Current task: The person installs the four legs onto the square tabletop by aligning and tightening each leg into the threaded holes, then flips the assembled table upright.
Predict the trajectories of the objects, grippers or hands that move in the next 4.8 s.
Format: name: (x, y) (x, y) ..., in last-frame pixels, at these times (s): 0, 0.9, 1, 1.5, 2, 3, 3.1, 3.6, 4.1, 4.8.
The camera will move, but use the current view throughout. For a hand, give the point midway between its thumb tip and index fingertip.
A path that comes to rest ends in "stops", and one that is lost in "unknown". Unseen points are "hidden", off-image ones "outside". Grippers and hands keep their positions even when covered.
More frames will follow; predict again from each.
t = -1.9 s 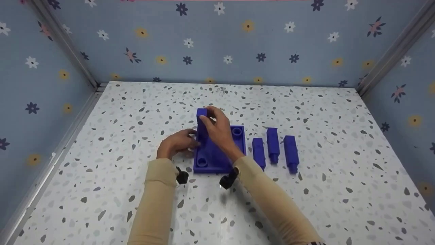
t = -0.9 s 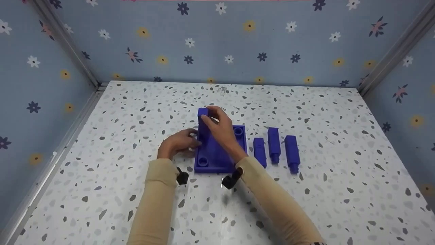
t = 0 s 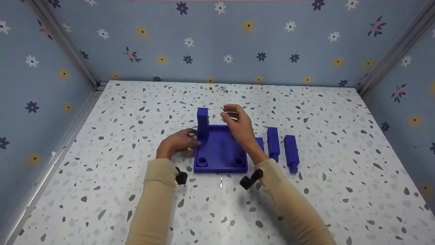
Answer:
right hand: (218, 107) (237, 113) (239, 114) (248, 119) (258, 122) (282, 123) (284, 123) (289, 127) (287, 133) (287, 136)

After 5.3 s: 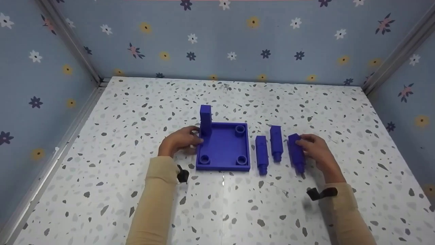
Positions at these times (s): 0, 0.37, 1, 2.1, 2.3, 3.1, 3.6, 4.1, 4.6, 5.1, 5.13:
purple square table leg: (296, 152) (294, 151) (291, 147) (275, 138) (271, 135) (257, 122) (247, 116) (244, 116) stops
right hand: (293, 135) (293, 134) (289, 130) (273, 120) (270, 118) (258, 108) (248, 104) (245, 104) (242, 106) stops

